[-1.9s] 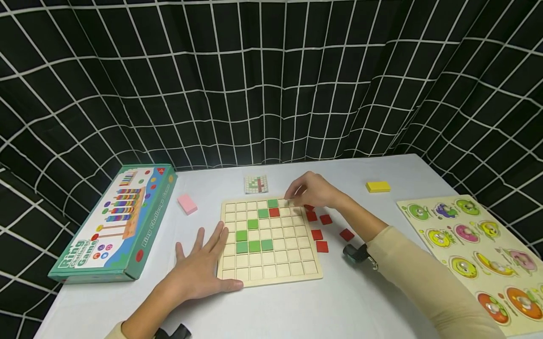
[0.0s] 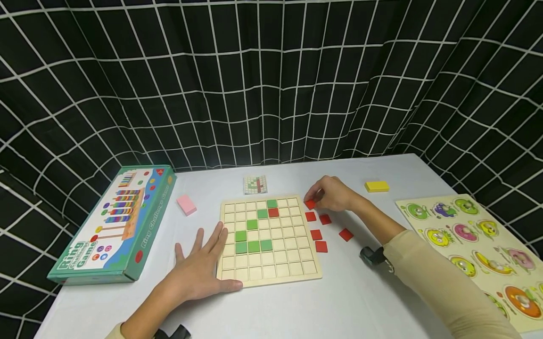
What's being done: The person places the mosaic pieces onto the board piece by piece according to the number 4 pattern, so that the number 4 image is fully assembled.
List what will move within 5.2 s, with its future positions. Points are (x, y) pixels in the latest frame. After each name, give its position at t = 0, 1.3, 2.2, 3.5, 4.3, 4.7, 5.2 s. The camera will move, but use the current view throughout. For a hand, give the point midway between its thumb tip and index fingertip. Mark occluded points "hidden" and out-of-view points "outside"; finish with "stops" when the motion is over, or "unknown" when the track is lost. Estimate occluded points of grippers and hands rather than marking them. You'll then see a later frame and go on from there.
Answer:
red square mosaic tile: (311, 203) (296, 209) (281, 218) (274, 221) stops
right hand: (316, 204) (301, 210) (286, 220) (280, 224) (280, 224) (283, 216) (296, 208)

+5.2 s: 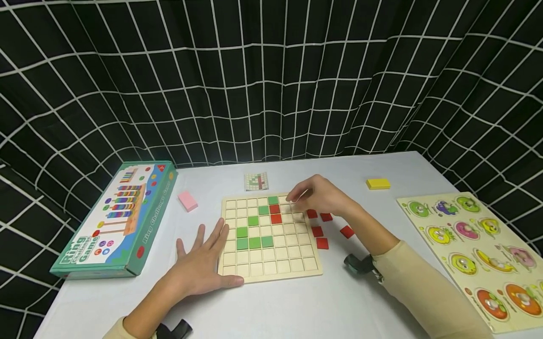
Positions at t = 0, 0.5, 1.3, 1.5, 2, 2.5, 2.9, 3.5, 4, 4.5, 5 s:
red square mosaic tile: (311, 214) (311, 214) (311, 214) (311, 214) (312, 213) (312, 213) (313, 211) (310, 211) (305, 215) (298, 219) (286, 223)
right hand: (297, 205) (310, 204) (317, 210) (317, 212) (318, 215) (318, 215) (320, 212) (316, 214) (312, 216) (303, 220) (292, 225)

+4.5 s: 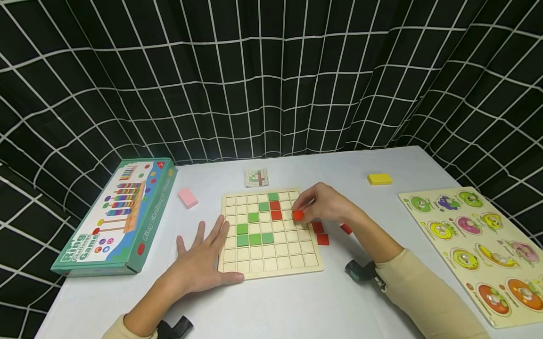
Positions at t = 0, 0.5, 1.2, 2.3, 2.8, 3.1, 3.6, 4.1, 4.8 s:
red square mosaic tile: (298, 216) (286, 220) (279, 224) stops
right hand: (303, 217) (292, 222) (286, 226) (284, 228) (285, 228) (285, 228) (287, 225) (297, 221) (324, 214)

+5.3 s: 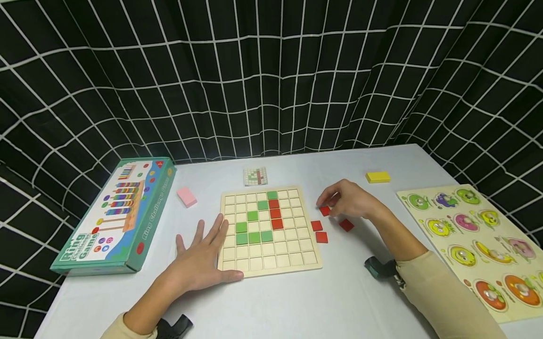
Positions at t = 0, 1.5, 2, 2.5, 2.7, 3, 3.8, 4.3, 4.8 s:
red square mosaic tile: (325, 210) (322, 210) (315, 212) (305, 218) (301, 221) (294, 225) (280, 234) stops
right hand: (331, 212) (329, 212) (322, 213) (312, 219) (308, 222) (303, 229) (287, 237) stops

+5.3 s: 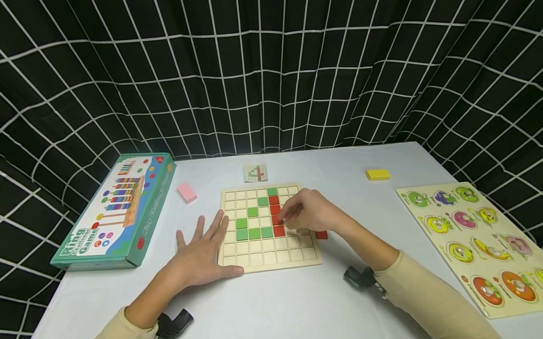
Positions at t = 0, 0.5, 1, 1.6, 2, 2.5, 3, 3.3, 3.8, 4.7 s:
red square mosaic tile: (317, 223) (317, 223) (317, 223) (317, 223) (316, 221) (318, 220) (318, 219) (318, 217) (312, 217) (296, 229)
right hand: (291, 225) (312, 217) (321, 217) (324, 221) (324, 222) (326, 221) (328, 220) (325, 219) (318, 220) (305, 232)

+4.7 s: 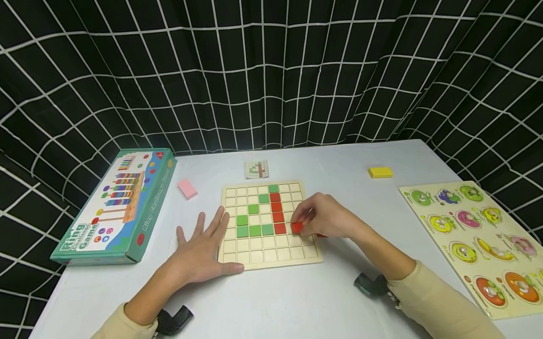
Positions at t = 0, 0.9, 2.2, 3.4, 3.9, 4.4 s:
red square mosaic tile: (297, 227) (284, 239) stops
right hand: (306, 231) (291, 243) (288, 243) (321, 218) (327, 222) (333, 229)

